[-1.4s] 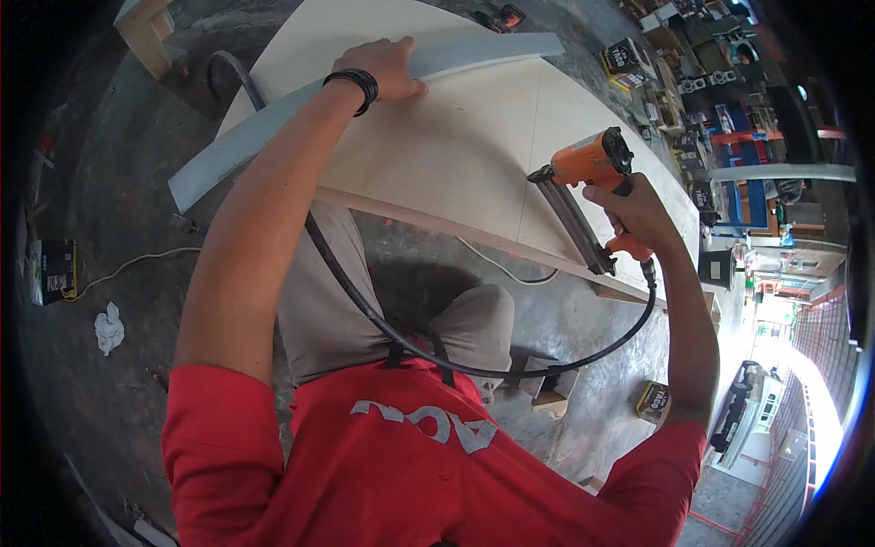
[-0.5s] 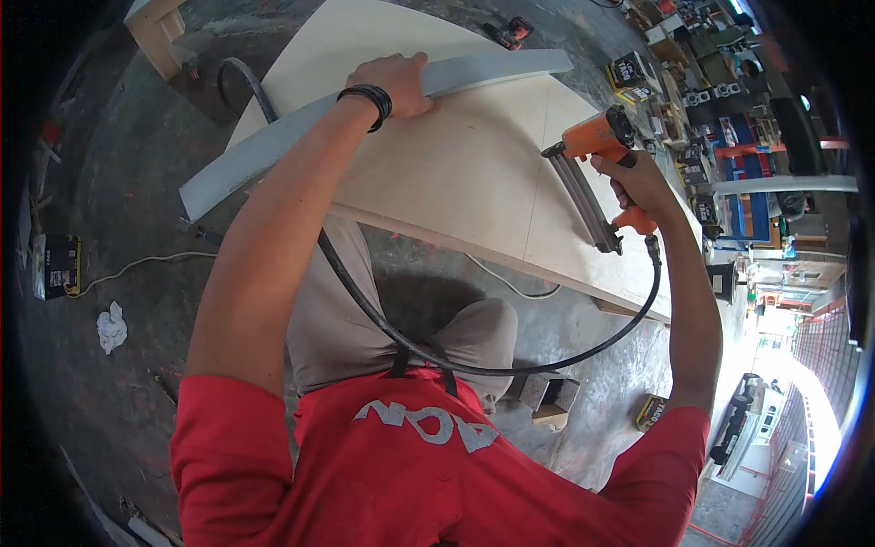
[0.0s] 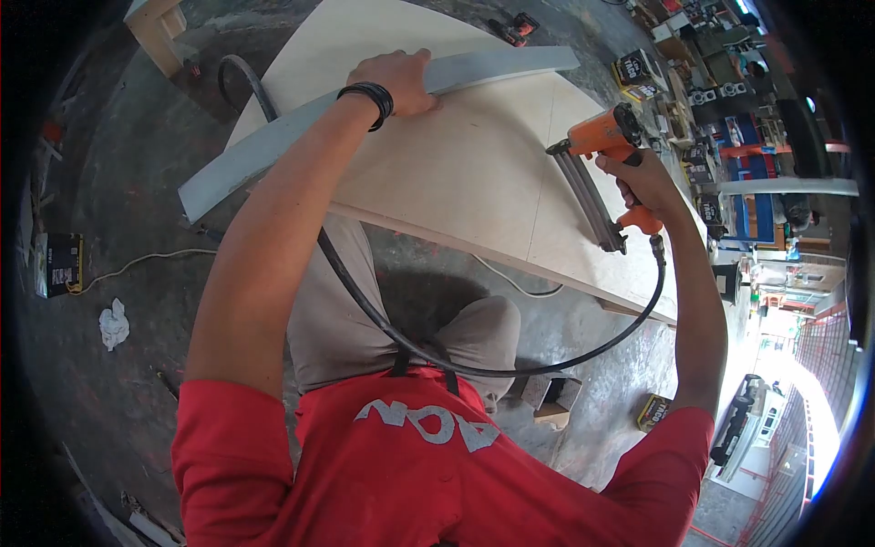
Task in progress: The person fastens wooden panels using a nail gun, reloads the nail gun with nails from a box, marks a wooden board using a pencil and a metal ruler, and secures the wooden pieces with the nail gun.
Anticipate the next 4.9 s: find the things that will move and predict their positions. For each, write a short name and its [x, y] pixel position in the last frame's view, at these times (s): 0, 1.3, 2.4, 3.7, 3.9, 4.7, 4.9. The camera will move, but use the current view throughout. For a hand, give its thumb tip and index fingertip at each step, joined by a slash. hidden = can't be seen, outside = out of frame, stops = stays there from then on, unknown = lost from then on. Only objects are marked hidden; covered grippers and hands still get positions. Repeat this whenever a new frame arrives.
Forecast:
orange pneumatic nail gun: [604, 159] [610, 163] [611, 156] [586, 214] stops
left hand: [434, 100]/[417, 62] [417, 141]/[400, 92] [412, 181]/[394, 129] [374, 168]/[367, 146] [383, 174]/[376, 152] [390, 174]/[382, 150] [391, 175]/[383, 152]
right hand: [599, 162]/[614, 174] [601, 154]/[617, 172] [602, 148]/[620, 168] [586, 201]/[589, 216] stops

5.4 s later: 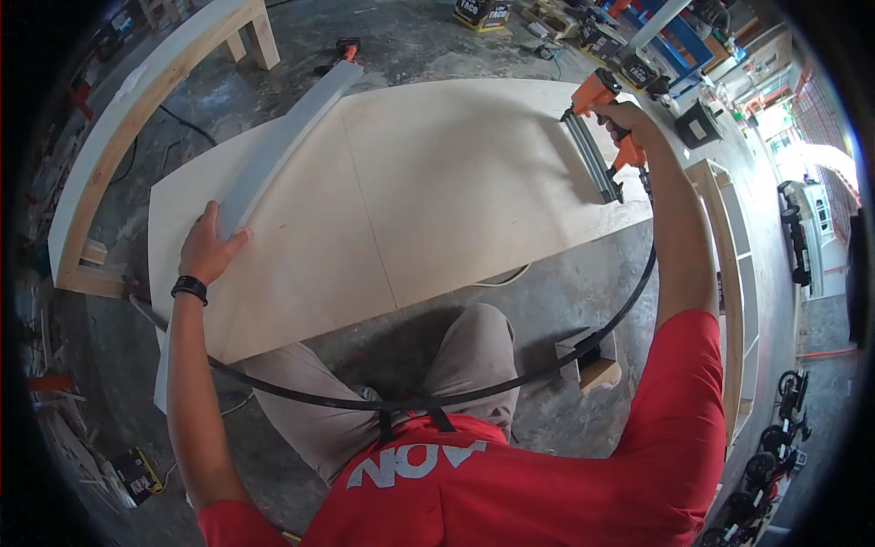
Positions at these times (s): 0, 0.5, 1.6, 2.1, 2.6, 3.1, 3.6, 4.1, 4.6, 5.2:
orange pneumatic nail gun: [597, 122] [602, 125] [606, 129] [609, 131] [616, 125] [621, 121] [624, 120] [627, 117] [628, 118] [630, 107]
left hand: [247, 234]/[213, 203] [254, 243]/[217, 211] [236, 205]/[209, 176] [238, 198]/[213, 177] [224, 171]/[201, 144] [224, 160]/[201, 135] [223, 156]/[199, 131] [214, 134]/[193, 113] stops
right hand: [589, 104]/[605, 121] [593, 110]/[609, 126] [597, 115]/[613, 131] [601, 117]/[616, 132] [606, 108]/[624, 128] [611, 107]/[630, 123] [615, 105]/[632, 125] [616, 101]/[634, 123] [617, 102]/[635, 123] [628, 83]/[639, 103]

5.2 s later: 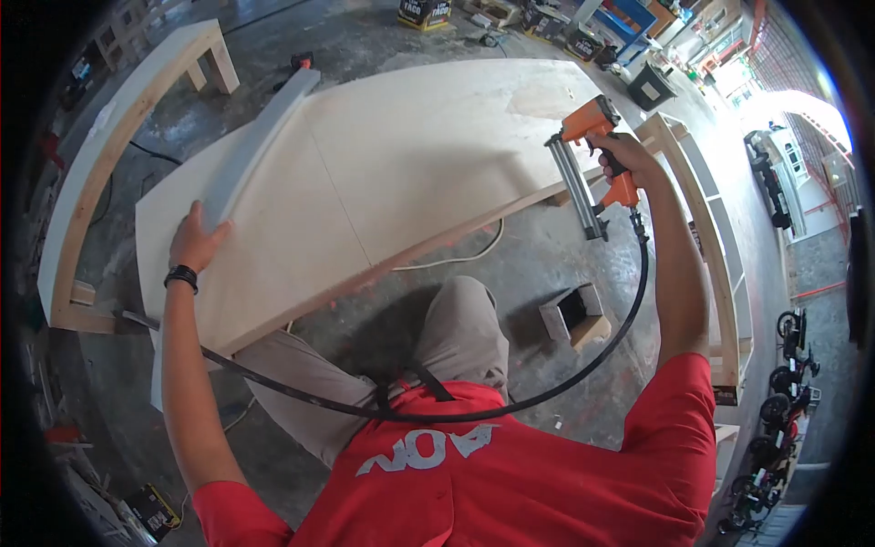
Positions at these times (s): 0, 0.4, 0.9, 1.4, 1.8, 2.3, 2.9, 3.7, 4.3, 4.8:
orange pneumatic nail gun: [591, 152] [580, 79] [498, 98] [506, 129] stops
left hand: [223, 223]/[194, 201] [206, 223]/[182, 201] [172, 227]/[156, 203] [198, 243]/[178, 213] [95, 356]/[104, 301] unknown
right hand: [589, 133]/[599, 148] [607, 56]/[599, 70] [526, 81]/[508, 85] [518, 176]/[518, 174] [509, 283]/[514, 249] outside/[344, 491] unknown

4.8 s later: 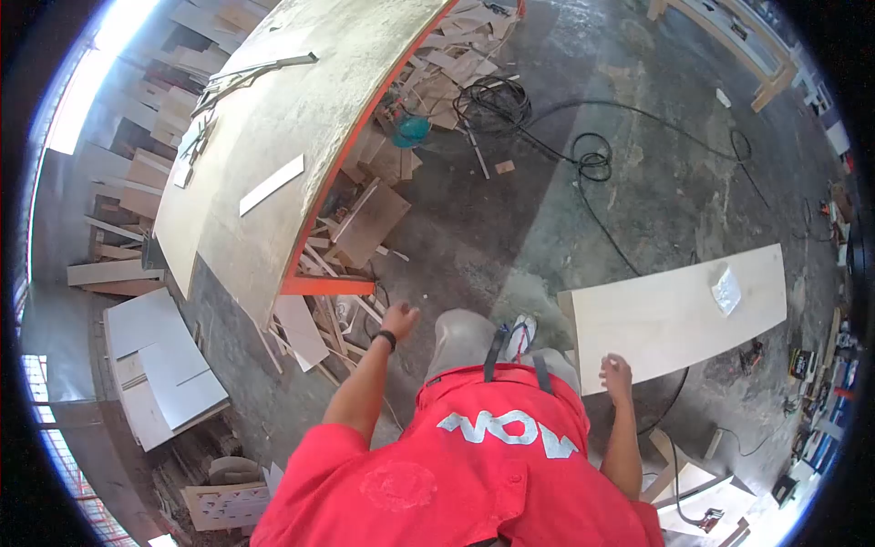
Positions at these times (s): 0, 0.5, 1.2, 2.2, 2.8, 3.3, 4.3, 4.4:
left hand: [417, 311]/[408, 305] [426, 138]/[415, 133] [412, 114]/[401, 107] [383, 106]/[373, 100] [400, 113]/[393, 113] [395, 128]/[391, 123] [510, 86]/[505, 89] [515, 79]/[512, 83]
right hand: [605, 363]/[607, 361] [557, 357]/[554, 364] [513, 263]/[510, 270] [513, 273]/[511, 278] [521, 255]/[520, 259] [521, 230]/[521, 241] [556, 267]/[558, 276] [592, 261]/[596, 269]

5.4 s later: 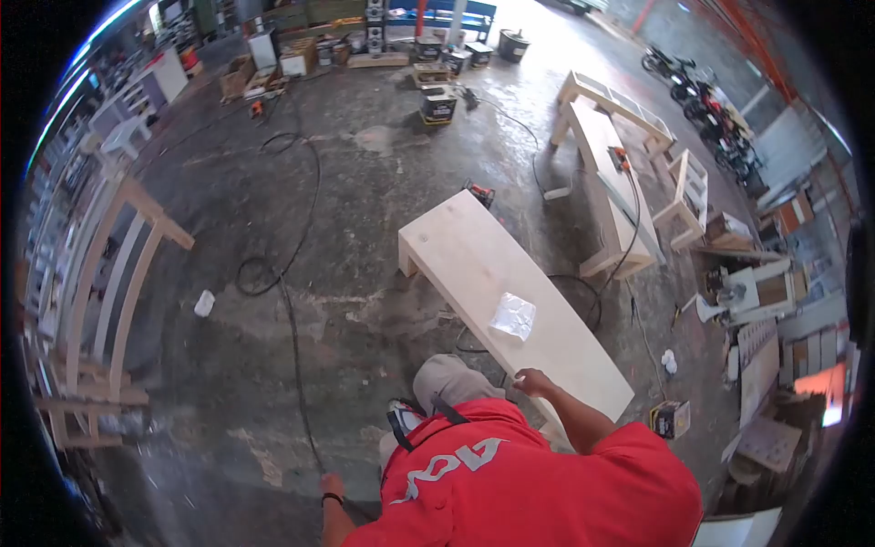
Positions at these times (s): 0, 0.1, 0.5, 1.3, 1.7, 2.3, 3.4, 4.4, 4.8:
left hand: [340, 478]/[334, 477] [314, 447]/[311, 448] [290, 337]/[289, 338] [270, 158]/[267, 160] [332, 95]/[329, 101] [364, 82]/[362, 86] [473, 55]/[466, 58] outside [522, 0]/[520, 1]
right hand: [512, 386]/[517, 377] [498, 380]/[502, 373] [456, 287]/[462, 288] [394, 169]/[401, 174] [432, 134]/[435, 141] [458, 97]/[461, 100] [533, 79]/[535, 85] [556, 34]/[557, 36] [538, 15]/[538, 17]

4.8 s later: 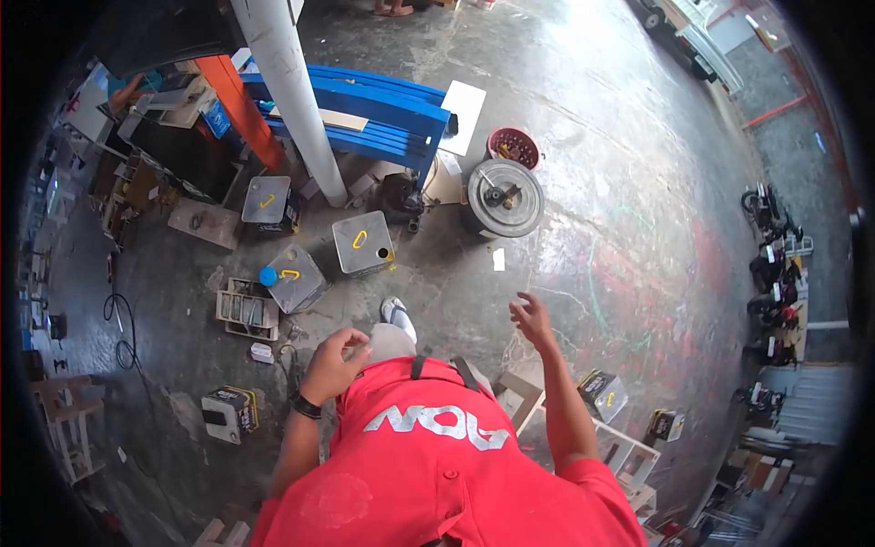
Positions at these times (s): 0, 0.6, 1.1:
left hand: [368, 353]/[363, 341] [371, 296]/[355, 300] [453, 267]/[440, 278]
right hand: [511, 306]/[516, 298] [464, 153]/[466, 147] [451, 133]/[451, 128]

